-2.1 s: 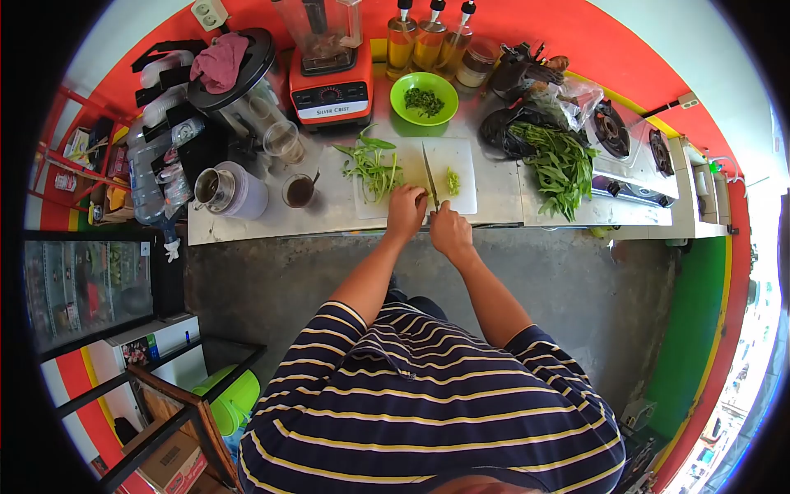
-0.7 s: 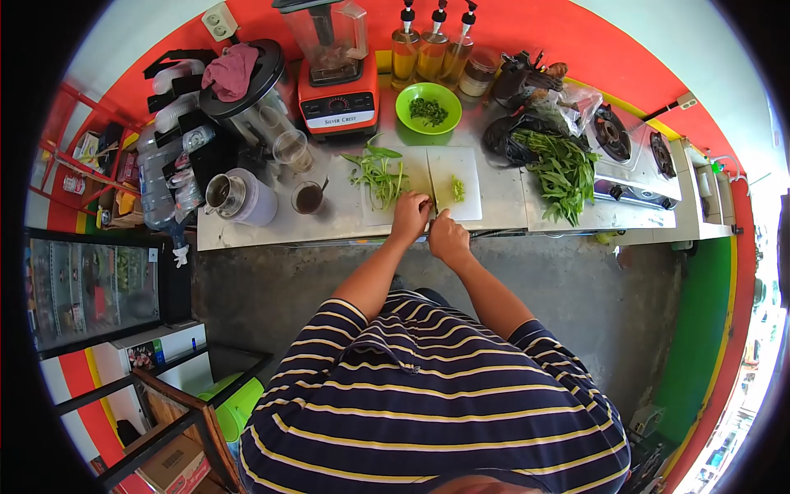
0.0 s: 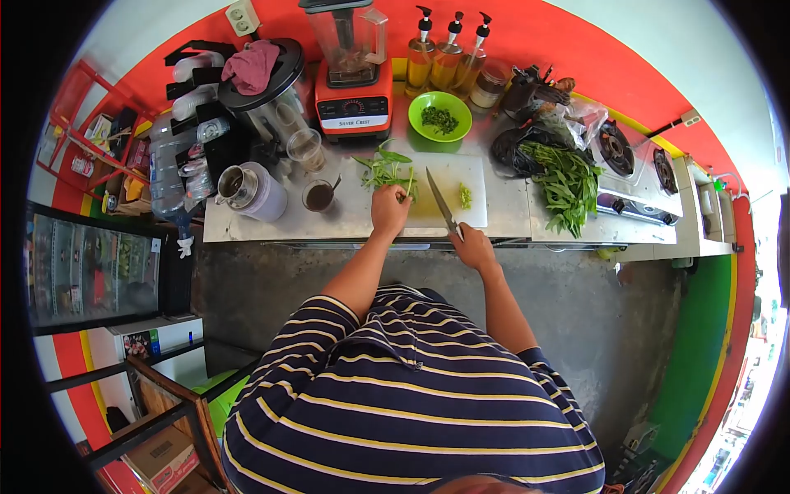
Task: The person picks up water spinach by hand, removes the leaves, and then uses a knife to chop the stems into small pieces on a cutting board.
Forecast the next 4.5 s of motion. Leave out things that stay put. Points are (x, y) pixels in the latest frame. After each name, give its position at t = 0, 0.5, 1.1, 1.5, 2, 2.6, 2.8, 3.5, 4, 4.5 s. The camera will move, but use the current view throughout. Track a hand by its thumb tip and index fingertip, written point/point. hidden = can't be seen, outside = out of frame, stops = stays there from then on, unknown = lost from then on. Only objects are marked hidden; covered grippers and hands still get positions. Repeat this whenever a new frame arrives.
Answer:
water spinach stem: (410, 185) (429, 209) (442, 211) (441, 210) stops
left hand: (407, 195)/(403, 191) (415, 211)/(413, 207) (440, 214)/(441, 207) stops

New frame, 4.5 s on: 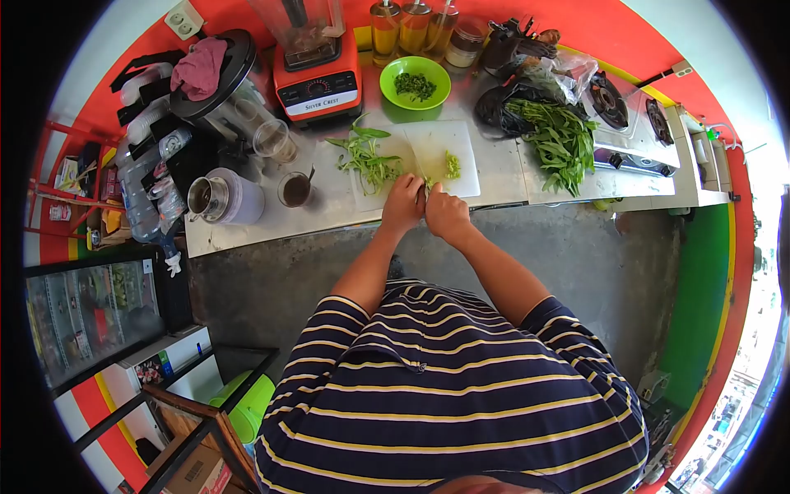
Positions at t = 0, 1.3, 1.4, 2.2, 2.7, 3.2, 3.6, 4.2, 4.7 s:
kitchen knife: (418, 169) (419, 174) (418, 179) (413, 178) (411, 176) (442, 159) (427, 166) (423, 167) (424, 176)
right hand: (434, 205)/(440, 194) (435, 210)/(439, 200) (434, 216)/(438, 206) (431, 219)/(436, 206) (429, 216)/(433, 204) (457, 198)/(461, 189) (442, 204)/(448, 198) (439, 210)/(443, 201) (440, 221)/(444, 211)

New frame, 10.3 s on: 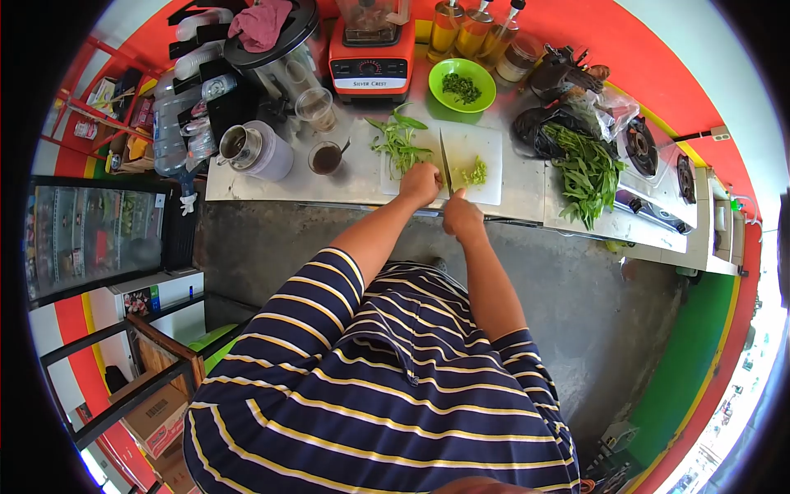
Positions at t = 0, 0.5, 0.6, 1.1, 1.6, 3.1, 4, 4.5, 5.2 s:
kitchen knife: (447, 167) (441, 168) (444, 164) (443, 165) (442, 168) (459, 186) (483, 195) stops
water spinach stem: hidden hidden hidden hidden hidden (406, 168) (398, 166) (402, 174) (430, 161)
left hand: (436, 180)/(439, 180) (437, 181)/(438, 180) (437, 184)/(437, 184) (439, 183)/(439, 181) (437, 185)/(436, 181) (409, 167)/(414, 164) (401, 171)/(406, 164) (405, 177)/(400, 170) (420, 164)/(418, 159)
right hand: (451, 217)/(463, 197) (443, 216)/(456, 196) (443, 211)/(454, 193) (444, 216)/(455, 198) (441, 222)/(453, 205) (473, 224)/(478, 211) (498, 230)/(505, 216) stops

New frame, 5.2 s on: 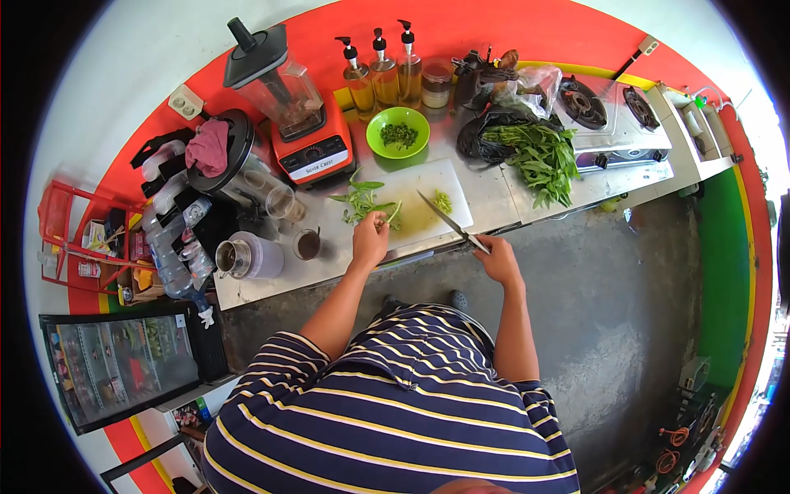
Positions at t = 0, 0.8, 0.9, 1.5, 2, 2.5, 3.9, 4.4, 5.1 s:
kitchen knife: (451, 222) (448, 213) (449, 212) (426, 204) (433, 213) (428, 207) (421, 209) (420, 212) (416, 205)
water spinach stem: (394, 214) (417, 222) (419, 224) (428, 223) (427, 220) (429, 226) (423, 221) stops
left hand: (386, 219)/(384, 216) (409, 230)/(409, 223) (414, 230)/(414, 222) (421, 227)/(424, 220) (421, 226)/(424, 216) (419, 227)/(423, 216) (417, 221)/(418, 212) (418, 223)/(417, 219) (417, 222)/(414, 218)
right hand: (477, 248)/(477, 234) (466, 240)/(469, 226) (465, 236)/(468, 226) (445, 229)/(452, 223) (449, 239)/(461, 238) (442, 234)/(453, 233) (439, 246)/(443, 234) (437, 252)/(441, 239) (434, 244)/(438, 230)

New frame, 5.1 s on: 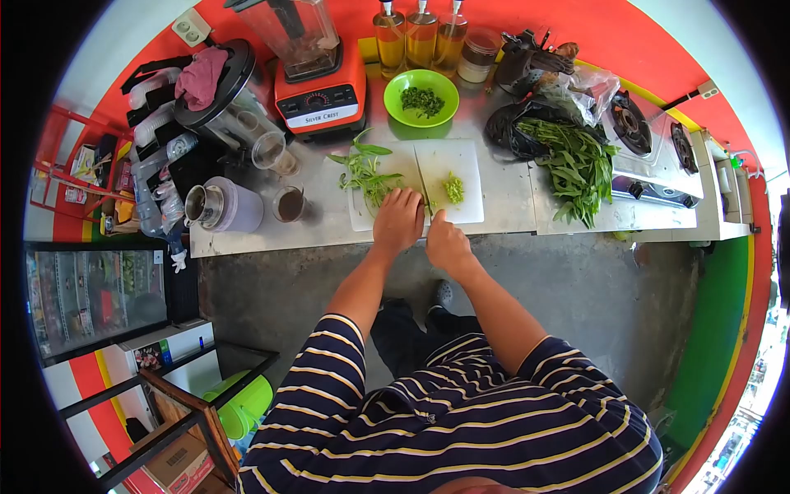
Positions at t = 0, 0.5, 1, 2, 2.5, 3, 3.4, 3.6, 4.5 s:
kitchen knife: (423, 184) (423, 187) (447, 179) (422, 190) (418, 184) (426, 187) (423, 188) stops
right hand: (434, 234)/(442, 218) (430, 241)/(439, 225) (451, 227)/(459, 219) (432, 240)/(441, 226) (429, 227)/(436, 217) (437, 227)/(446, 219) (429, 233)/(440, 224) (431, 236)/(437, 226) (430, 228)/(436, 219)

